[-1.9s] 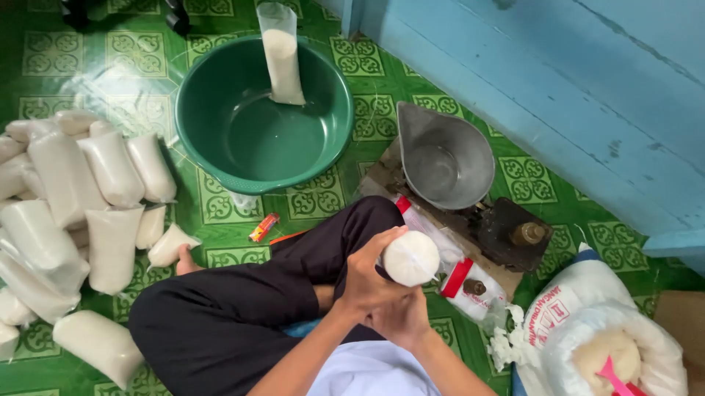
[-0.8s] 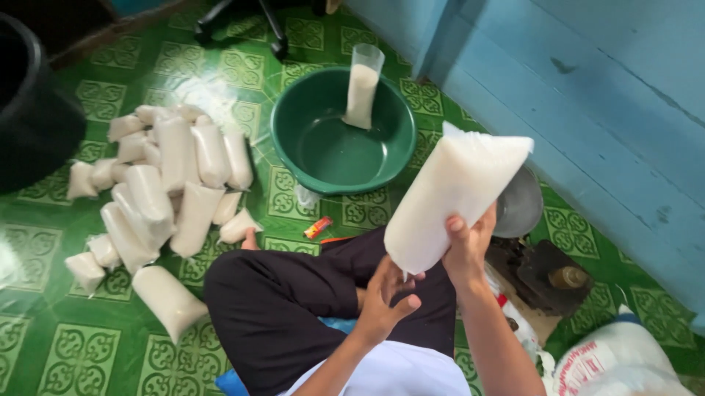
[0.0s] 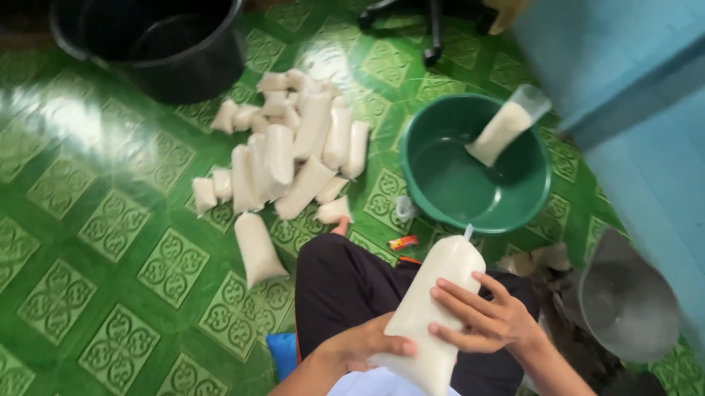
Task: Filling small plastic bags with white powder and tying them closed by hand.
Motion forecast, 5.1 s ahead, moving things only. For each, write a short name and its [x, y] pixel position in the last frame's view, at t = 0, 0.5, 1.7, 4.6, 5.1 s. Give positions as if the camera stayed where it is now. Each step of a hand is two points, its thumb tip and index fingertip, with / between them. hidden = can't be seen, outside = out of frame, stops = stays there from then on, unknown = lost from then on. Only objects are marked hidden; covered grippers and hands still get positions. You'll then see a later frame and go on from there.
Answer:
tied plastic bag of white powder: [432, 314] [303, 206] [282, 238] hidden [297, 247]
open plastic bag of white powder: [503, 130] [503, 130] [503, 130] [541, 124] [547, 211]
left hand: [412, 349]/[438, 329] [324, 265]/[302, 213] [305, 257]/[281, 250] [347, 227]/[340, 227] [476, 264]/[459, 191]
right hand: [442, 326]/[434, 325] [462, 290]/[479, 271] [464, 300]/[472, 284] [581, 101]/[584, 95] [621, 176]/[628, 176]

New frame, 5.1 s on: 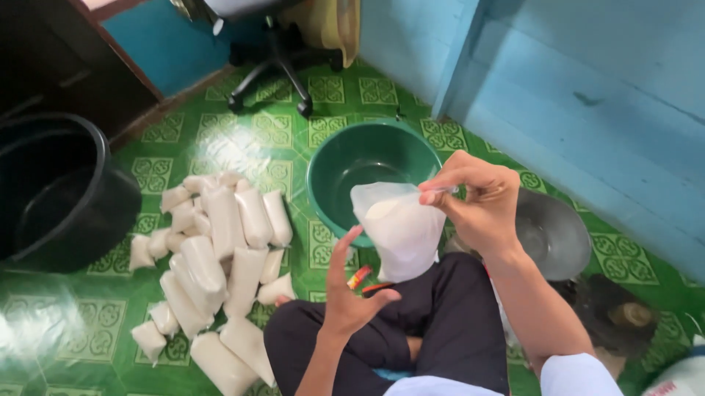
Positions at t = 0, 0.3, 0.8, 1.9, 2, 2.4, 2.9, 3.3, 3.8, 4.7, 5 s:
open plastic bag of white powder: [403, 232] [409, 274] [433, 255] [446, 244] [449, 244] [423, 248] [425, 248] [439, 252] [462, 264] [504, 301] [506, 301]
left hand: [390, 293]/[351, 237] [435, 312]/[405, 256] [457, 309]/[428, 260] [485, 299]/[440, 238] [487, 307]/[439, 235] [466, 288]/[423, 241] [469, 297]/[426, 242] [474, 306]/[436, 249] [484, 305]/[442, 253] [518, 327]/[493, 285] [518, 324]/[496, 288]
right hand: [419, 195]/[426, 190] [424, 247]/[435, 243] [463, 317]/[451, 229] [457, 343]/[433, 260] [455, 350]/[430, 267] [468, 331]/[440, 261] [463, 297]/[450, 278] [457, 309]/[446, 271] [506, 296]/[453, 253] [517, 311]/[498, 299] [536, 311]/[498, 293]

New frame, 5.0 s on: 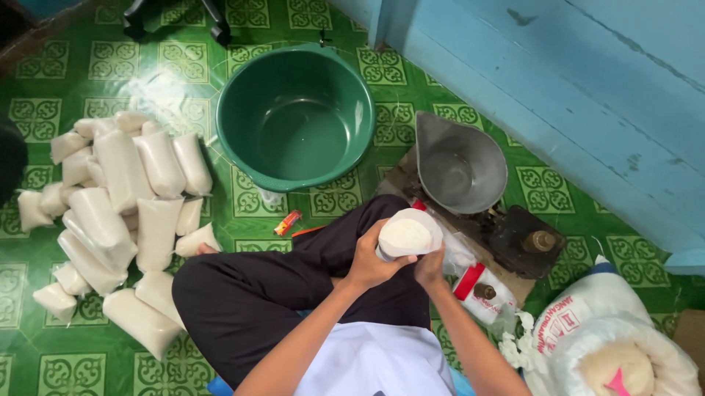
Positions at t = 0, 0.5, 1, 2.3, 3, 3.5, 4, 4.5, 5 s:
open plastic bag of white powder: [409, 235] [410, 239] [410, 237] [395, 233] [372, 248] [367, 273] [351, 306] stops
left hand: [416, 257]/[399, 223] [422, 261]/[405, 226] [413, 241]/[403, 221] [349, 232]/[348, 229] [395, 280]/[381, 231] [374, 305]/[373, 262] [357, 340]/[354, 308] [356, 344]/[351, 309] [348, 346]/[343, 313]
right hand: [438, 243]/[409, 228] [432, 242]/[426, 228] [436, 220]/[435, 230] [437, 221]/[427, 236] [400, 219]/[412, 227] [384, 331]/[363, 213] [366, 353]/[387, 290] [372, 369]/[409, 305] [373, 337]/[429, 317]

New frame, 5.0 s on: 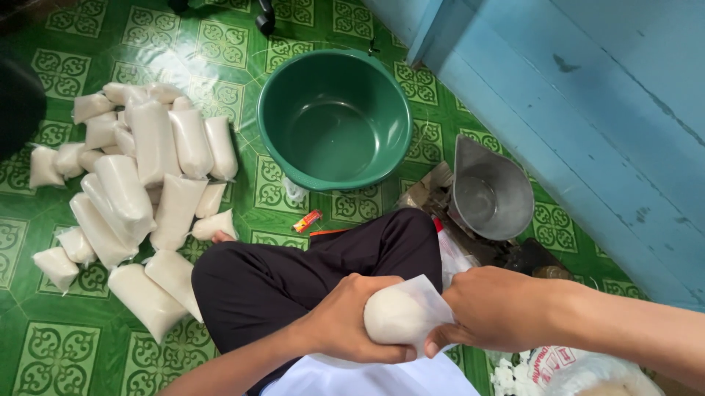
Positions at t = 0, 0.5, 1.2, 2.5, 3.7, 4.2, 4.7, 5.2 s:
open plastic bag of white powder: [401, 314] [400, 340] [414, 327] [433, 261] [431, 256] [424, 253] [418, 253] [416, 256]
left hand: [409, 351]/[402, 318] [401, 382]/[414, 337] [411, 361]/[421, 316] [450, 323]/[419, 193] [456, 284]/[435, 236] [450, 279]/[419, 241] [438, 275]/[420, 238] [444, 280]/[415, 241]
right hand: [422, 345]/[477, 333] [438, 355]/[505, 345] [460, 339]/[514, 337] [365, 311]/[393, 248] [453, 243]/[455, 242] [448, 265]/[438, 237] [427, 266]/[430, 262] [423, 262]/[428, 265]

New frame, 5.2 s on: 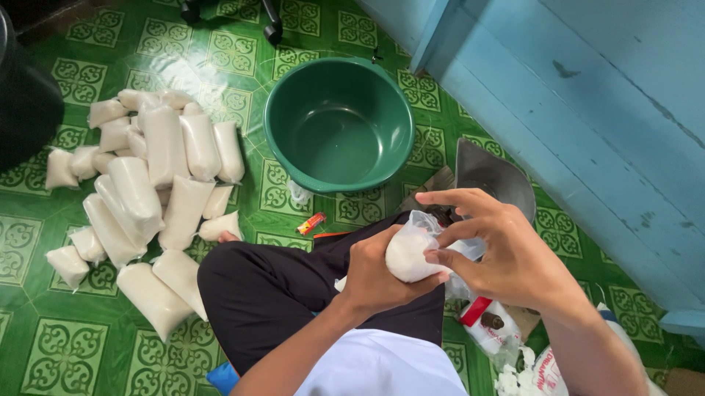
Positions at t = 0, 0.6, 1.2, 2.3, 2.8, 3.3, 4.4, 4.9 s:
open plastic bag of white powder: [418, 251] [418, 250] [416, 240] [409, 245] [405, 246] [398, 251] [408, 253] [407, 249]
left hand: [445, 275]/[417, 238] [442, 273]/[416, 238] [439, 264]/[415, 227] [439, 264]/[414, 228] [425, 263]/[406, 230] [423, 266]/[403, 232] [436, 273]/[408, 238] [433, 268]/[405, 237]
right hand: [424, 255]/[429, 259] [456, 236]/[454, 241] [419, 279]/[444, 267] [433, 258]/[447, 252] [418, 264]/[419, 234] [407, 259]/[410, 260] [439, 229]/[442, 238] [443, 269]/[482, 220]

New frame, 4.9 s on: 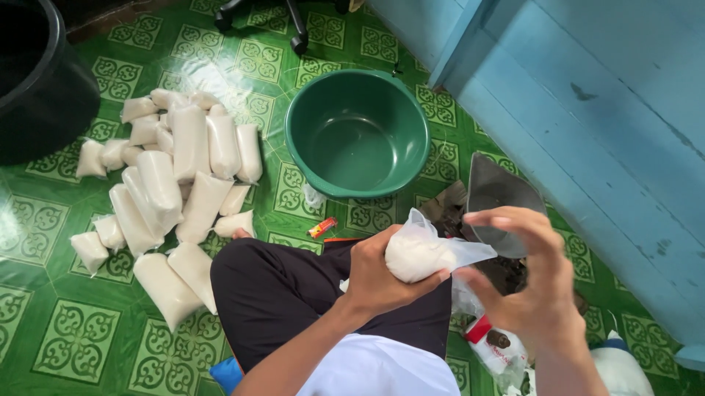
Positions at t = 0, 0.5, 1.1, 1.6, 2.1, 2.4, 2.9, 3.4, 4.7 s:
open plastic bag of white powder: [421, 252] [420, 253] [418, 254] [417, 255] [421, 250] [423, 250] [427, 258] [407, 283] [450, 263]
left hand: [445, 271]/[419, 241] [435, 273]/[419, 241] [439, 275]/[420, 240] [445, 276]/[420, 244] [443, 272]/[417, 245] [445, 273]/[419, 245] [443, 283]/[429, 247] [433, 313]/[421, 275] [454, 252]/[456, 249]
right hand: [456, 271]/[497, 224] [429, 258]/[433, 212] [429, 263]/[418, 191] [439, 262]/[420, 192] [533, 227]/[552, 229] [477, 271]/[480, 211] [417, 286]/[439, 196] [405, 284]/[447, 274] [447, 253]/[484, 261]

